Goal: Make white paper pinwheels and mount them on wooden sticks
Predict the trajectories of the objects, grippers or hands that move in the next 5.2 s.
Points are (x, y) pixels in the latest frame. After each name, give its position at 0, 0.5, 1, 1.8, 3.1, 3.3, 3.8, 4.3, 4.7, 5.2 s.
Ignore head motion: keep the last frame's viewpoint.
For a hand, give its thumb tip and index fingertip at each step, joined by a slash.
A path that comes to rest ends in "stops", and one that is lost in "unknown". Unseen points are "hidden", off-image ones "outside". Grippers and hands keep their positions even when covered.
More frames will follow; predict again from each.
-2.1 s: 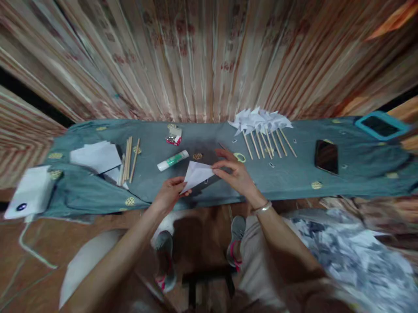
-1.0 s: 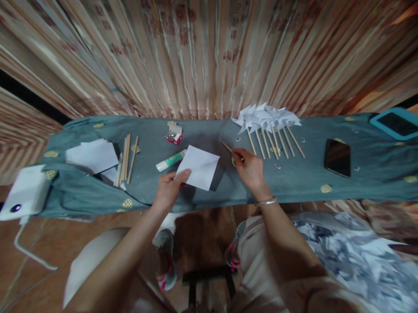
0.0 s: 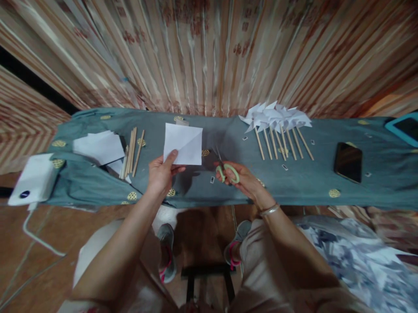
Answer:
white paper square: (184, 144) (187, 146) (188, 147) (190, 148) (194, 152) (194, 152) (194, 152) (191, 150) (196, 155) (212, 177)
green-handled scissors: (223, 165) (214, 178) (213, 178) (213, 178) (213, 178) (212, 178) (212, 178) (214, 179) (236, 166) (238, 161)
left hand: (181, 148)/(177, 155) (185, 150)/(181, 156) (187, 150)/(182, 157) (187, 153)/(184, 158) (191, 156)/(188, 161) (191, 157)/(188, 161) (192, 155)/(188, 161) (189, 154)/(185, 160) (191, 159)/(188, 162) (209, 176)/(204, 177)
right hand: (224, 170)/(215, 167) (214, 189)/(207, 182) (212, 191)/(207, 183) (212, 189)/(207, 183) (210, 188)/(207, 182) (210, 188)/(207, 182) (209, 188)/(206, 182) (212, 191)/(209, 187) (237, 171)/(228, 170) (229, 175)/(228, 165)

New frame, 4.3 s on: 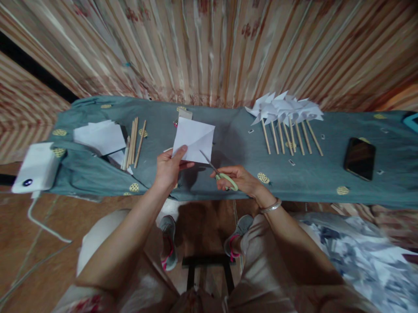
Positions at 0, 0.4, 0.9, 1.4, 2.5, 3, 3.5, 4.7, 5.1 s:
white paper square: (194, 141) (199, 147) (216, 170) (213, 152) (191, 141) (193, 140) (194, 141) stops
green-handled scissors: (217, 172) (241, 159) (242, 154) (238, 151) (222, 165) (215, 176) stops
left hand: (192, 145)/(188, 151) (194, 150)/(190, 154) (212, 169)/(207, 170) (200, 149)/(209, 153) (202, 148)/(194, 146) (202, 148)/(196, 147) (203, 148)/(196, 147) (203, 151)/(197, 150) (204, 152)/(198, 150)
right hand: (216, 184)/(212, 180) (242, 164)/(232, 163) (233, 168)/(233, 158) (227, 161)/(230, 154) (213, 176)/(214, 169) (211, 187)/(209, 185) stops

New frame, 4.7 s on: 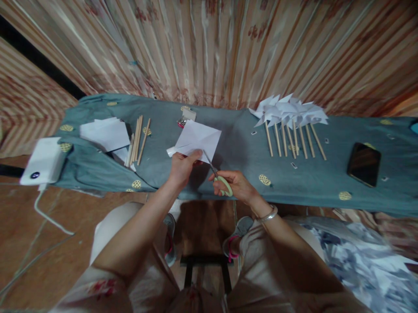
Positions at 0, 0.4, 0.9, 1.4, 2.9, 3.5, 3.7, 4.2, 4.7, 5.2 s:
white paper square: (199, 141) (200, 141) (201, 142) (202, 142) (203, 144) (204, 143) (202, 141) (194, 139) (222, 163) (230, 160)
green-handled scissors: (217, 175) (217, 174) (217, 174) (217, 173) (217, 173) (217, 173) (217, 174) (236, 167) (251, 150) (257, 144)
left hand: (206, 151)/(199, 149) (207, 152)/(201, 150) (207, 153)/(201, 150) (207, 154)/(201, 150) (209, 155)/(204, 152) (209, 155)/(204, 152) (208, 154)/(201, 151) (202, 148)/(195, 147) (221, 170)/(219, 165) (227, 167)/(223, 165)
right hand: (212, 184)/(210, 182) (211, 185)/(210, 182) (211, 184)/(211, 182) (210, 185)/(210, 182) (211, 184)/(211, 182) (210, 184)/(211, 182) (211, 186)/(211, 183) (237, 177)/(229, 178) (235, 160)/(240, 149) (241, 153)/(246, 145)

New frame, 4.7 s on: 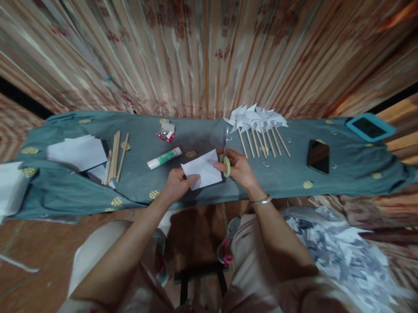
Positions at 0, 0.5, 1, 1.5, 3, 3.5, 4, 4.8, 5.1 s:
white paper square: (202, 170) (209, 167) (216, 158) (218, 154) (184, 149) (177, 149) (182, 150) (171, 136) (174, 142)
green-handled scissors: (225, 156) (229, 150) (241, 145) (243, 140) (210, 147) (201, 166) (206, 162) (204, 166) (201, 175)
left hand: (202, 177)/(200, 173) (206, 174)/(204, 172) (206, 168)/(203, 170) (202, 163)/(201, 166) (179, 149)/(179, 148) (172, 148)/(173, 148) (181, 150)/(179, 148) (169, 140)/(170, 131) (171, 144)/(173, 140)
right hand: (212, 167)/(217, 156) (216, 159)/(221, 152) (224, 151)/(231, 145) (227, 145)/(236, 145) (197, 150)/(203, 150) (192, 172)/(196, 170) (200, 160)/(199, 169) (197, 168)/(193, 168) (195, 186)/(192, 182)

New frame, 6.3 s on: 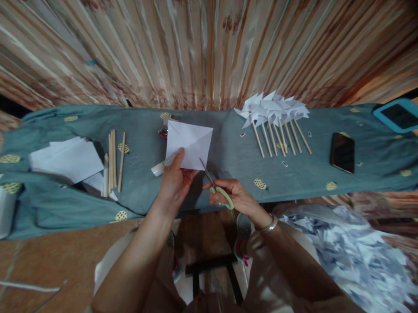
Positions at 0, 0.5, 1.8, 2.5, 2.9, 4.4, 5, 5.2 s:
white paper square: (189, 144) (188, 145) (195, 148) (197, 149) (197, 150) (198, 150) (198, 150) (194, 149)
left hand: (184, 150)/(183, 146) (183, 151)/(182, 146) (189, 153)/(190, 148) (192, 154)/(192, 150) (192, 155)/(193, 150) (193, 155)/(193, 151) (194, 153)/(192, 151) (189, 153)/(189, 149)

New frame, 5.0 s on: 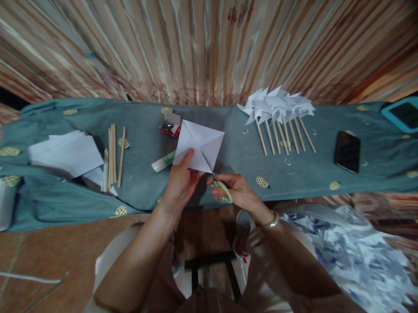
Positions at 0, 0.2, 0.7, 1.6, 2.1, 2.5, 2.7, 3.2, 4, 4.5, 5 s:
white paper square: (199, 146) (195, 145) (191, 145) (220, 172) (222, 171) (224, 158) (220, 157) (212, 150) (197, 144) (201, 146) (201, 146)
green-handled scissors: (215, 178) (216, 181) (227, 181) (251, 160) (249, 161) (253, 155) (251, 155) (243, 159) (232, 180) stops
left hand: (194, 149)/(193, 146) (190, 149)/(190, 144) (187, 147)/(185, 144) (218, 170)/(216, 164) (214, 162)/(219, 168) (214, 158)/(223, 154) (229, 166)/(226, 161) (212, 152)/(208, 144) (195, 147)/(199, 140) (198, 149)/(202, 142) (198, 149)/(202, 142)
right hand: (209, 194)/(209, 185) (209, 200)/(209, 189) (223, 198)/(220, 189) (242, 171)/(241, 162) (236, 175)/(240, 165) (236, 163)/(242, 156) (234, 162)/(240, 156) (231, 169)/(232, 162) (230, 197)/(226, 191) (228, 195)/(225, 190) (227, 193)/(224, 190)

